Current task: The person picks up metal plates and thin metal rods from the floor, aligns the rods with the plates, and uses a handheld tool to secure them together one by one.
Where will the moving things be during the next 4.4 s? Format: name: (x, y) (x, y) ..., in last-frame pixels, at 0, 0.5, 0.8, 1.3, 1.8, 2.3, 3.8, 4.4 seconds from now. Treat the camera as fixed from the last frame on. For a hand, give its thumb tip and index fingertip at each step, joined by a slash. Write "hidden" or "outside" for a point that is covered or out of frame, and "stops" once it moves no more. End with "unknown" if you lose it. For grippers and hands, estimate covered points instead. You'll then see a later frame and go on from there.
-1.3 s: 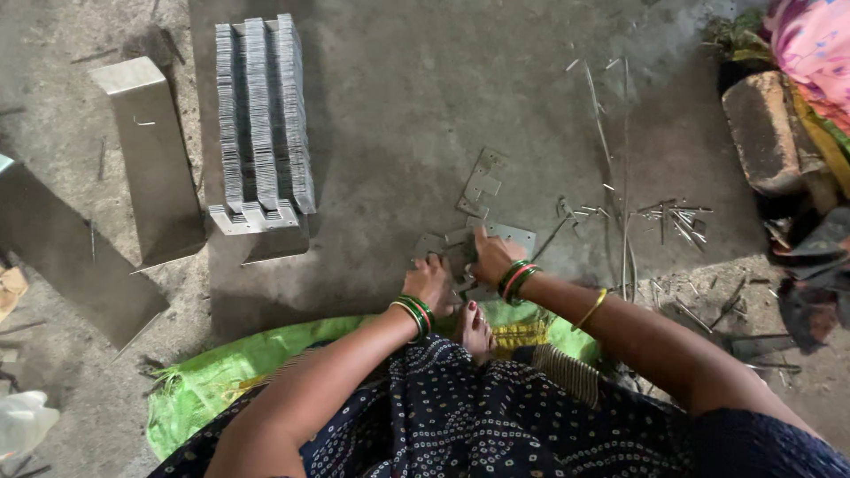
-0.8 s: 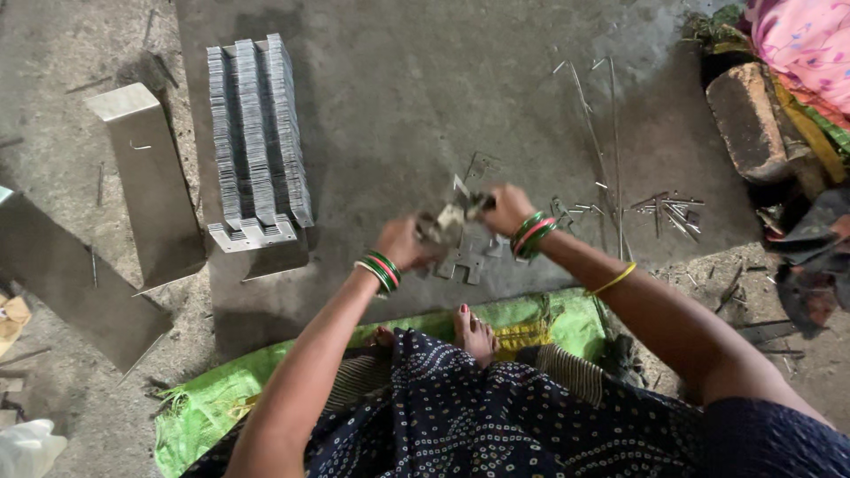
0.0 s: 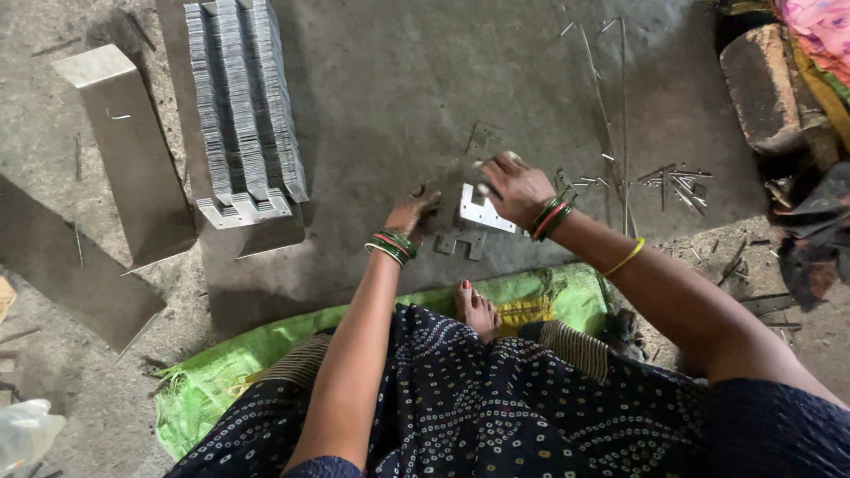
bunch of notched metal plates: (425, 212) (422, 184) (422, 185) (417, 199) (426, 209) (409, 188) (411, 183) (430, 205)
notched metal hinge plate: (482, 143) (482, 143) (474, 149) (496, 173) (437, 184) hidden hidden hidden
left hand: (433, 197)/(433, 192) (413, 177)/(422, 174) (428, 191)/(421, 177) (422, 197)/(402, 185) (411, 181)/(435, 198) (384, 172)/(407, 175) (408, 201)/(407, 189) (389, 165)/(398, 153)
right hand: (487, 187)/(470, 166) (501, 193)/(494, 184) (495, 180)/(468, 156) (506, 173)/(500, 160) (460, 182)/(449, 171) (487, 220)/(487, 194) (446, 207)/(454, 155) (448, 212)/(447, 177)

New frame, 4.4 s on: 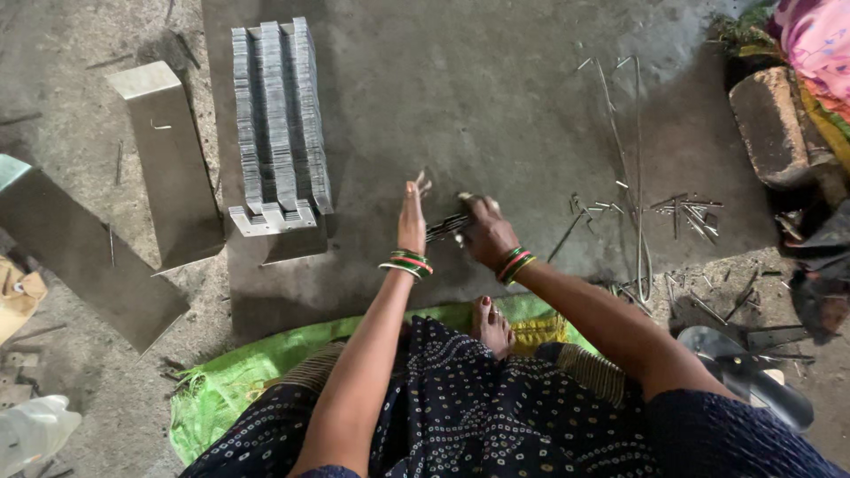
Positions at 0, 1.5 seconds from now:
bunch of notched metal plates: (448, 226) (296, 228)
left hand: (410, 186)/(420, 175) (291, 244)/(232, 188)

